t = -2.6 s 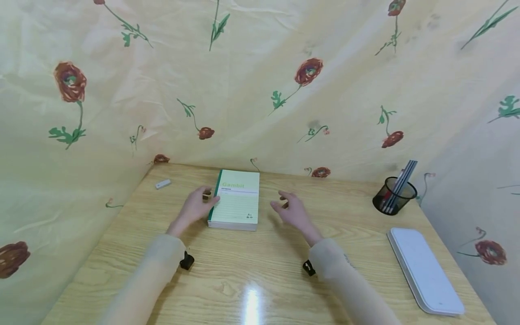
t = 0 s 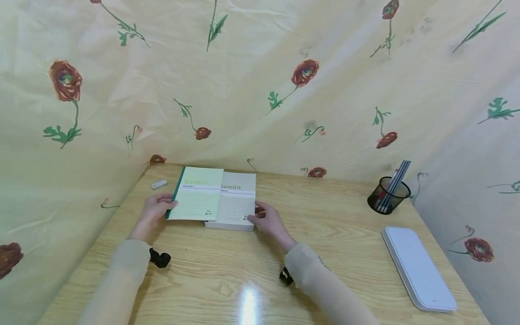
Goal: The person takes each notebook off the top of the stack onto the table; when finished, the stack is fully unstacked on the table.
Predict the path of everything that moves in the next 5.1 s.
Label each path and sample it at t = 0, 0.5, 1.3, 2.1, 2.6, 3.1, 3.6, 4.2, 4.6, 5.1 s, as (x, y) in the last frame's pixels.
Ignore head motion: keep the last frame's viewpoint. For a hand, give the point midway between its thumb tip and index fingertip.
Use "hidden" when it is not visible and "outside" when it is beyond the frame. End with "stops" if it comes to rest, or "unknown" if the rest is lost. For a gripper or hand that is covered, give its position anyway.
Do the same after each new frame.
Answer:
green notebook: (197, 193) (187, 197) (185, 200) stops
left hand: (183, 199) (173, 203) (171, 206) (171, 208) (170, 208) (173, 201) (195, 194) (211, 199) (216, 202) (217, 207)

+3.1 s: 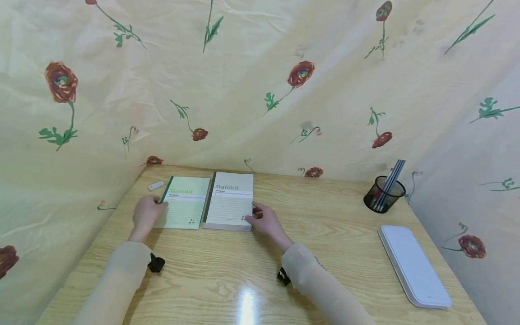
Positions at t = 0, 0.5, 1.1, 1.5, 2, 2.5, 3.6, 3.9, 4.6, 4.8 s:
left hand: (170, 202) (192, 195) (208, 199) (213, 203) (215, 207) stops
right hand: (257, 210) (258, 210) (258, 209) (258, 210) (258, 210) (257, 210) (259, 195) (258, 193) stops

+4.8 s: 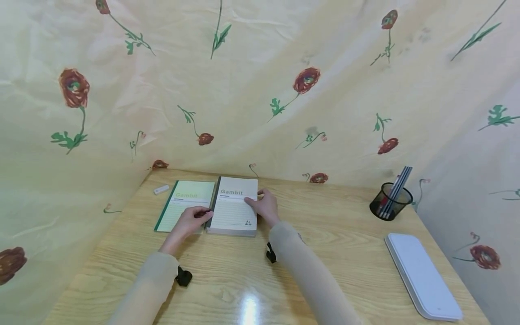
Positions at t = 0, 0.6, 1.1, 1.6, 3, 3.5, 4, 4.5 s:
gray notebook: (234, 202) (238, 203) (247, 203) (260, 202) (283, 207) (282, 210) stops
right hand: (260, 197) (264, 197) (271, 197) (284, 195) (306, 200) (305, 202) stops

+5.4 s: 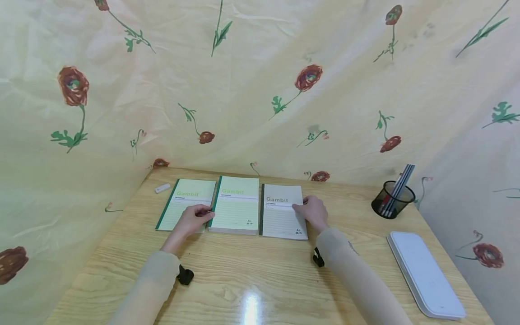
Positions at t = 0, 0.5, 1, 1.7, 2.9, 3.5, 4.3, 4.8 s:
green notebook: (236, 202) (236, 202) (236, 202) (236, 202) (235, 202) (236, 202) (246, 203) (256, 203)
right hand: (307, 205) (307, 205) (307, 199) (285, 193) (261, 202) (262, 203) (272, 199) (280, 197)

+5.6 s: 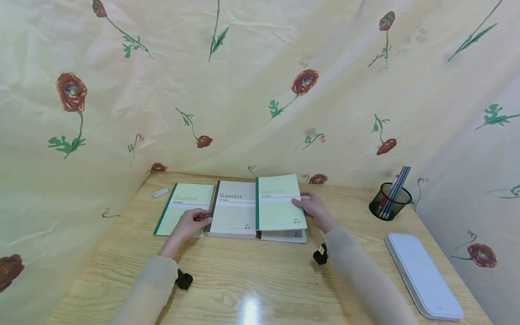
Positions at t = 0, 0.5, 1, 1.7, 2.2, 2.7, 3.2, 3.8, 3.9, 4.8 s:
green notebook: (279, 202) (302, 201) (319, 205) (327, 211) (327, 215) stops
right hand: (304, 197) (326, 197) (342, 200) (352, 205) (353, 209) (352, 212) (353, 214) (353, 215) (353, 216) (327, 200)

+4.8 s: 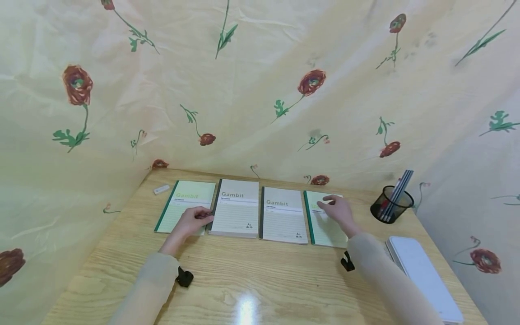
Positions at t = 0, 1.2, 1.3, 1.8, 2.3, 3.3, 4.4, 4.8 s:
gray notebook: (236, 206) (236, 206) (236, 206) (236, 206) (236, 206) (245, 206) (264, 207) (277, 209)
right hand: (330, 201) (273, 201) (270, 201) (262, 203) (262, 204) (271, 203) (291, 201) (304, 203)

